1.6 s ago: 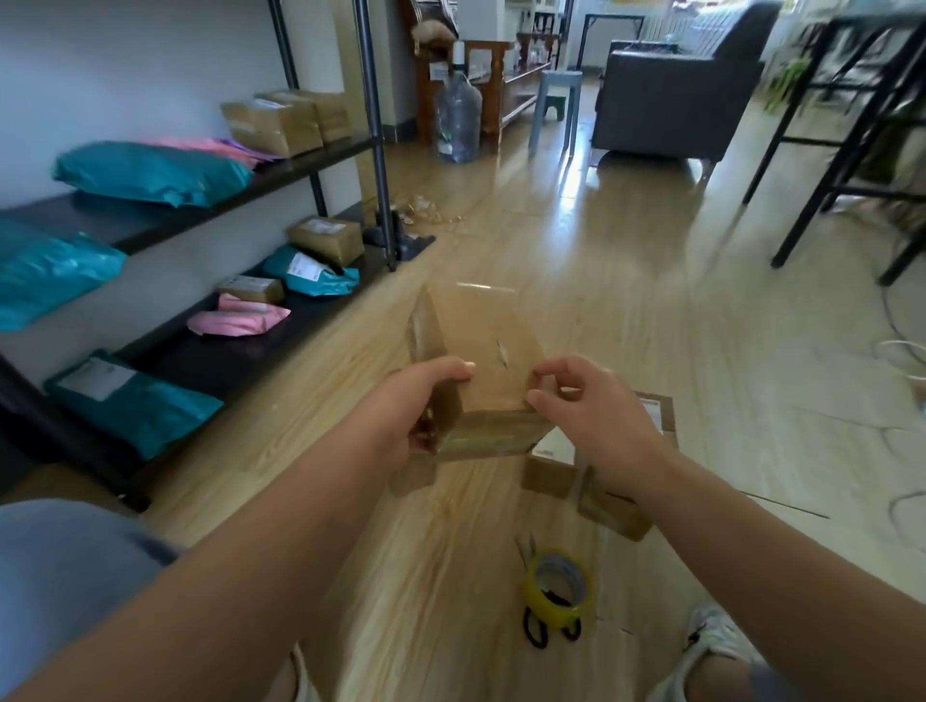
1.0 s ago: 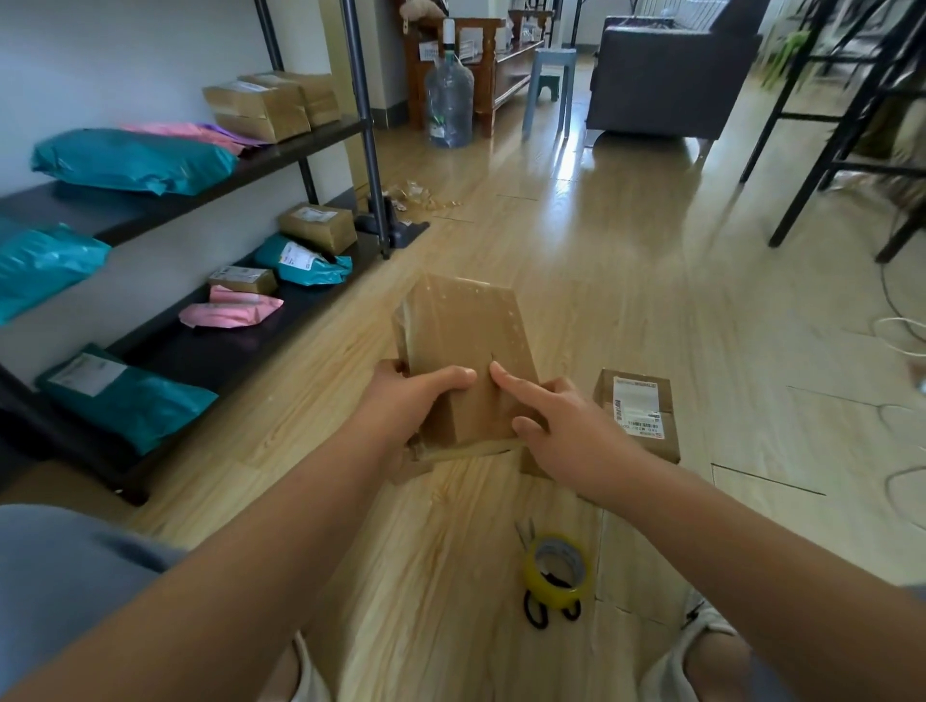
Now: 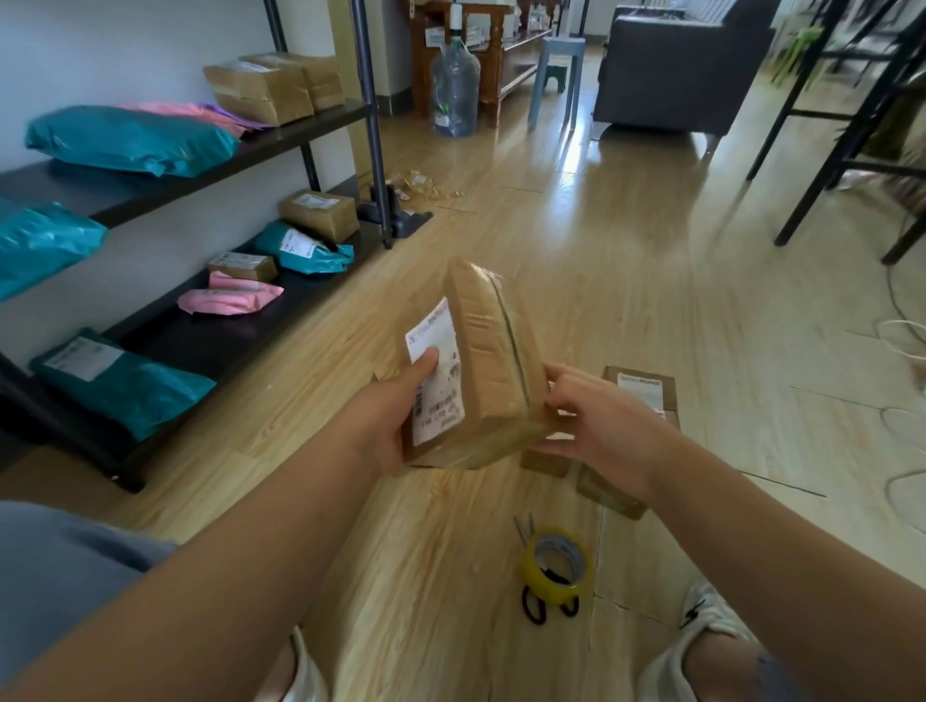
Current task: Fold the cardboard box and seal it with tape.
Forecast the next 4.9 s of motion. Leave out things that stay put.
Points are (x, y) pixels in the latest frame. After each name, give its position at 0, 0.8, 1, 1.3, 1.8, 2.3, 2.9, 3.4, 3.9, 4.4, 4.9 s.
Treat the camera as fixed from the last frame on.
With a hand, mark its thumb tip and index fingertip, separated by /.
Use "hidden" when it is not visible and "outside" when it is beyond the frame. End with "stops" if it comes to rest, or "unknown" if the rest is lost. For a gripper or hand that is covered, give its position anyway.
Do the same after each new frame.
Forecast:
sealed cardboard box with shipping label: (475, 368) (485, 413) (510, 444) (503, 479) (511, 405) (499, 388) (492, 409) (497, 417) (523, 428) (546, 379) (560, 393)
left hand: (443, 353)/(449, 383) (468, 366)/(410, 330) (466, 431)/(441, 315) (466, 496)/(485, 381) (507, 430)/(469, 426) (502, 404)/(494, 414) (501, 421)/(491, 399) (505, 414)/(502, 403) (506, 443)/(473, 436) (524, 383)/(512, 383) (534, 403)/(542, 401)
right hand: (540, 399)/(511, 379) (512, 434)/(531, 385) (522, 473)/(533, 393) (523, 491)/(503, 410) (530, 397)/(599, 336) (503, 435)/(537, 396) (496, 455)/(540, 385) (506, 462)/(543, 383) (533, 449)/(572, 448) (567, 393)/(586, 395) (580, 407)/(593, 410)

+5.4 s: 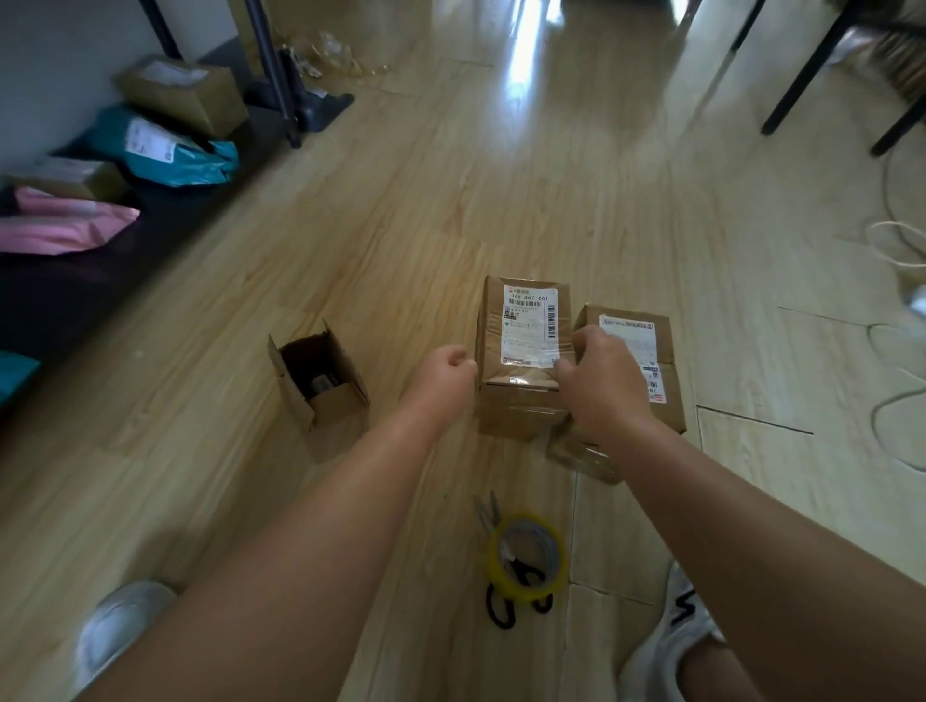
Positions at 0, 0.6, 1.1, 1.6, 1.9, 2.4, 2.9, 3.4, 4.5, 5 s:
small plain cardboard box: (320, 388) (321, 381) (336, 397) (372, 510) (381, 573) (381, 569) (391, 573) (360, 574) (395, 552) (370, 566)
left hand: (469, 359)/(462, 344) (328, 375)/(287, 374) (297, 413)/(307, 408) (340, 557)/(335, 538) (335, 567)/(351, 596) (339, 549)/(324, 533) (327, 572)/(309, 556) (314, 595)/(322, 565) (383, 572)/(361, 539) (336, 542)/(340, 556)
right hand: (556, 355)/(569, 336) (386, 373)/(395, 346) (372, 400)/(377, 379) (437, 525)/(407, 524) (439, 563)/(425, 545) (398, 597)/(429, 537) (436, 570)/(447, 527) (406, 589)/(425, 548) (421, 566)/(463, 531) (439, 548)/(438, 546)

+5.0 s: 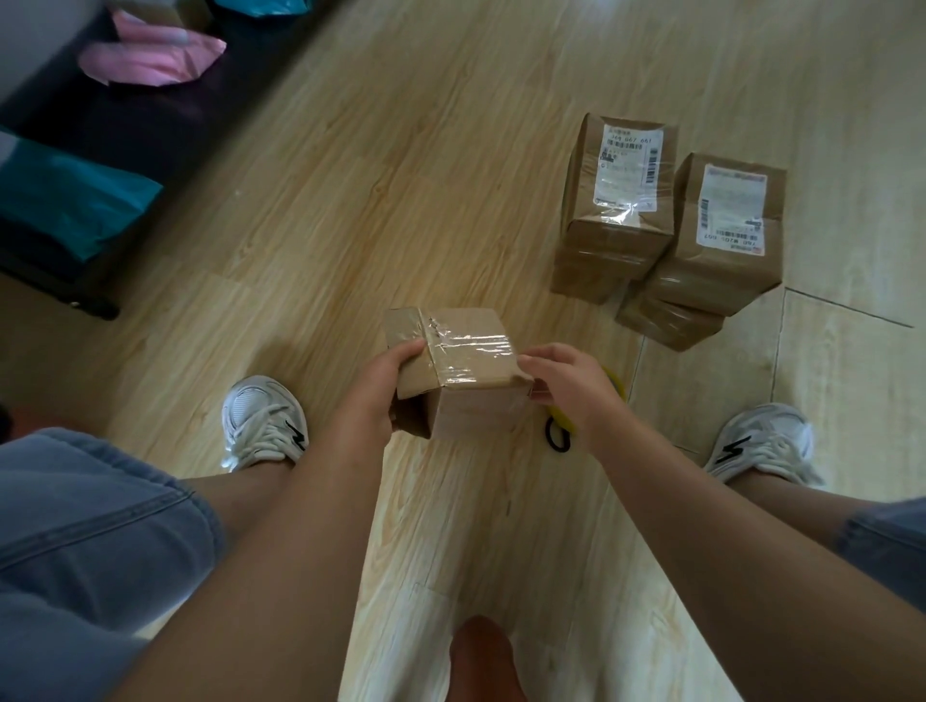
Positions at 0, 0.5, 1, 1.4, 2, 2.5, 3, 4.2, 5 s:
small plain cardboard box: (456, 371) (458, 364) (473, 364) (478, 351) (487, 356) (472, 373) (468, 376) (456, 387) (449, 380)
left hand: (431, 343)/(432, 358) (399, 318)/(417, 347) (440, 354)/(442, 348) (418, 354)/(386, 351) (419, 355)/(415, 346) (454, 369)/(437, 364) (464, 396)/(416, 339) (464, 410)/(407, 327) (464, 403)/(445, 354)
right hand: (518, 360)/(517, 361) (518, 375)/(514, 347) (503, 364)/(512, 369) (535, 373)/(539, 374) (553, 380)/(544, 385) (519, 389)/(512, 387) (515, 415)/(506, 364) (480, 417)/(486, 363) (492, 396)/(483, 356)

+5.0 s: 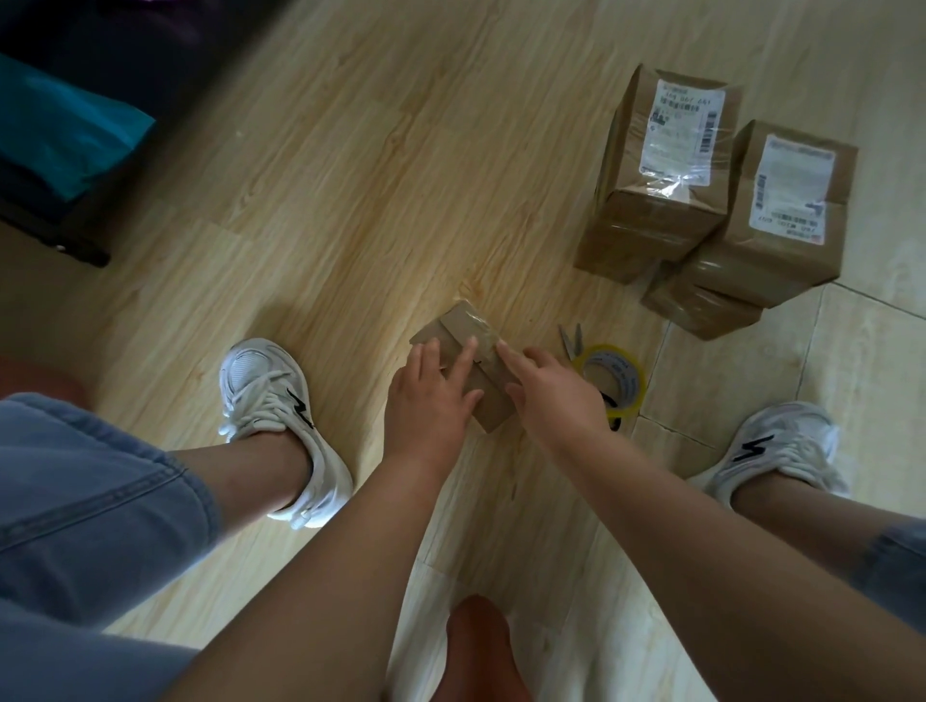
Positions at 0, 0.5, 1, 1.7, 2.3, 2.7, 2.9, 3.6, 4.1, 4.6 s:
yellow roll of packing tape: (609, 381) (609, 379) (614, 371) (692, 444) (733, 566) (720, 569) (701, 579) (586, 576) (497, 505) (453, 412)
left hand: (477, 384)/(460, 330) (475, 387)/(461, 347) (479, 385)/(460, 338) (529, 281)/(501, 241) (499, 260)/(496, 288) (529, 286)/(499, 304) (496, 274)/(491, 301) (470, 307)/(467, 324) (383, 306)/(398, 325) (394, 292)/(407, 310)
right hand: (508, 378)/(500, 334) (609, 420)/(596, 393) (609, 390)/(611, 357) (610, 335)/(576, 298) (592, 353)/(552, 316) (591, 363)/(553, 331) (590, 363)/(552, 333) (518, 372)/(525, 371) (493, 365)/(509, 402) (479, 350)/(505, 395)

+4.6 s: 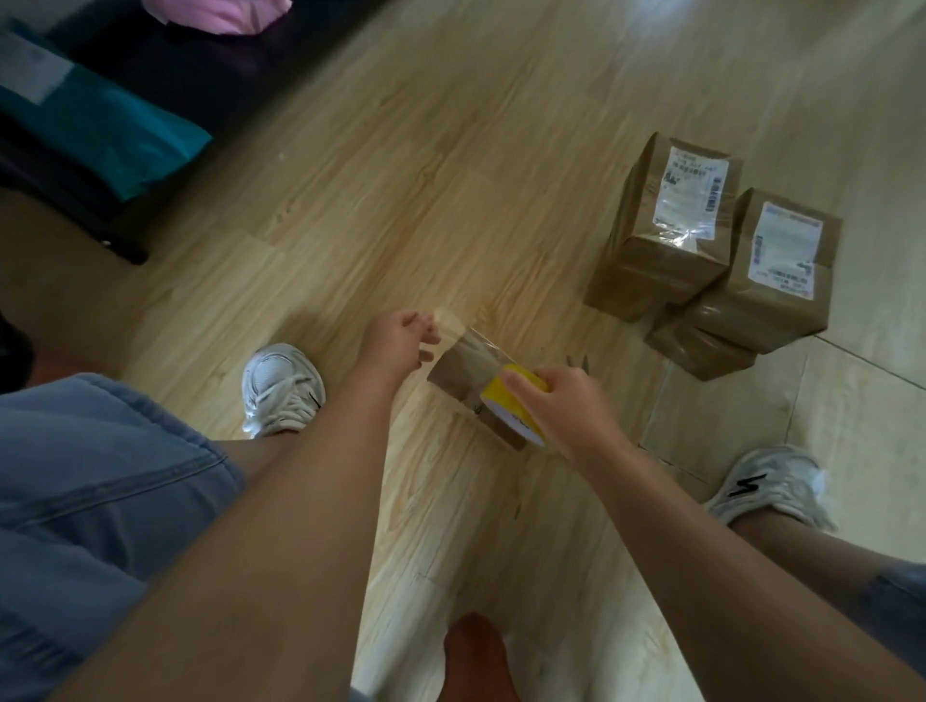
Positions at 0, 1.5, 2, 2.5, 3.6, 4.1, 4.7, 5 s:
small plain cardboard box: (473, 379) (481, 389) (484, 388) (484, 386) (502, 392) (505, 394) (488, 377) (488, 374)
yellow roll of packing tape: (518, 404) (516, 398) (518, 398) (517, 399) (563, 422) (566, 436) (541, 421) (535, 417)
left hand: (425, 310)/(437, 328) (448, 369)/(438, 383) (440, 357)/(436, 359) (453, 354)/(460, 361) (460, 349)/(453, 340) (460, 348)/(465, 344) (457, 319)/(434, 340) (459, 320)/(423, 328)
right hand: (505, 368)/(527, 411) (497, 367)/(531, 403) (500, 365)/(531, 402) (499, 363)/(528, 400) (541, 391)/(585, 430) (553, 407)/(588, 449) (524, 390)/(555, 431) (521, 386)/(543, 417)

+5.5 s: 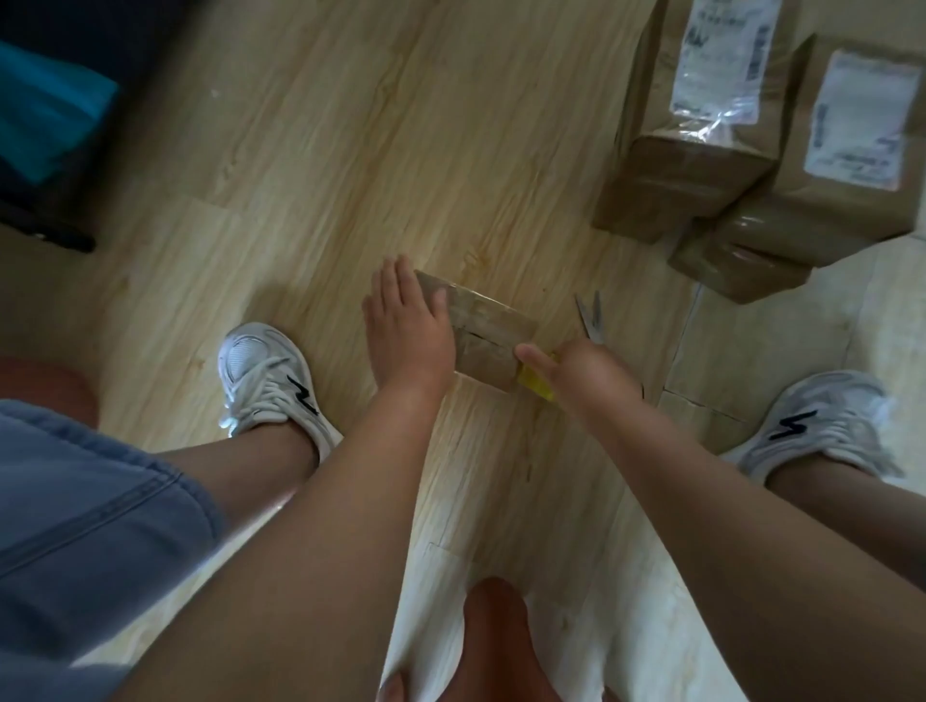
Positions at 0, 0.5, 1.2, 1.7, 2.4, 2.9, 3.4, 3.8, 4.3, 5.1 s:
small plain cardboard box: (477, 331) (468, 325) (451, 310) (461, 314) (491, 324) (506, 317) (466, 322) (475, 319) (474, 319) (453, 333)
yellow roll of packing tape: (537, 381) (526, 389) (529, 401) (531, 363) (595, 377) (610, 356) (557, 353) (548, 352) (541, 353) (541, 357)
left hand: (433, 284)/(395, 252) (460, 329)/(444, 280) (467, 375)/(518, 290) (467, 354)/(479, 260) (463, 371)/(462, 254) (471, 363)/(466, 252) (435, 368)/(429, 277) (476, 289)/(424, 261) (475, 297)/(417, 250) (475, 355)/(506, 261)
right hand: (520, 342)/(556, 377) (510, 346)/(545, 392) (511, 380)/(534, 407) (494, 355)/(536, 372) (560, 337)/(625, 370) (571, 326)/(613, 340) (519, 324)/(548, 328) (517, 321)/(553, 311) (515, 322)/(546, 337) (522, 341)/(540, 352)

